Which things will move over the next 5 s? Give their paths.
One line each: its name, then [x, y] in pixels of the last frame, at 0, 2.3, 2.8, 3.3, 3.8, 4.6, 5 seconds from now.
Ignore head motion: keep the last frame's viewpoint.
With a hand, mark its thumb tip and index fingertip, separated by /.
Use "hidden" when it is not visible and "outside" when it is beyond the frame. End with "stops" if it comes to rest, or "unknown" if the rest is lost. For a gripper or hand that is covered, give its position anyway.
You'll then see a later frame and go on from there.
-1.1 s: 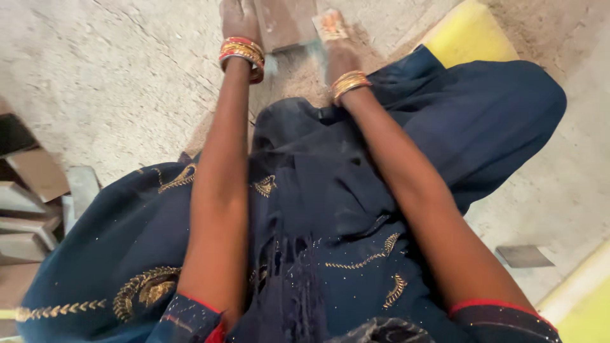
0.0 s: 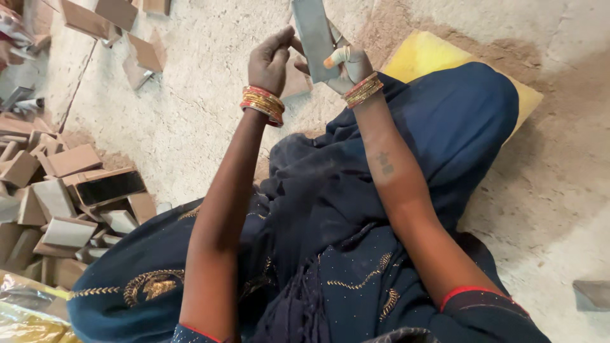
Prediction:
small grey sandpaper piece: hidden hidden [324, 77] [324, 75] [317, 108] [293, 85] [290, 77]
right hand: [333, 65]/[310, 10] [327, 97]/[329, 93] [337, 102]/[338, 100] [333, 98]/[333, 92] [333, 119]/[328, 98] [312, 102]/[295, 88] [309, 92]/[290, 79]

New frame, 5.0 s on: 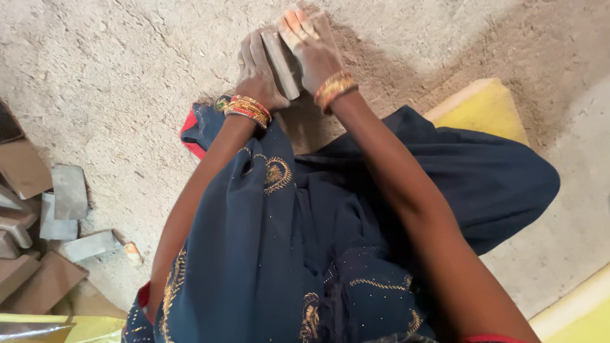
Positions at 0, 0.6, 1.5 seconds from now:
small grey sandpaper piece: [290, 27] [331, 68] [302, 37]
right hand: [309, 62]/[289, 30] [347, 89]/[333, 51] [318, 62]/[311, 53]

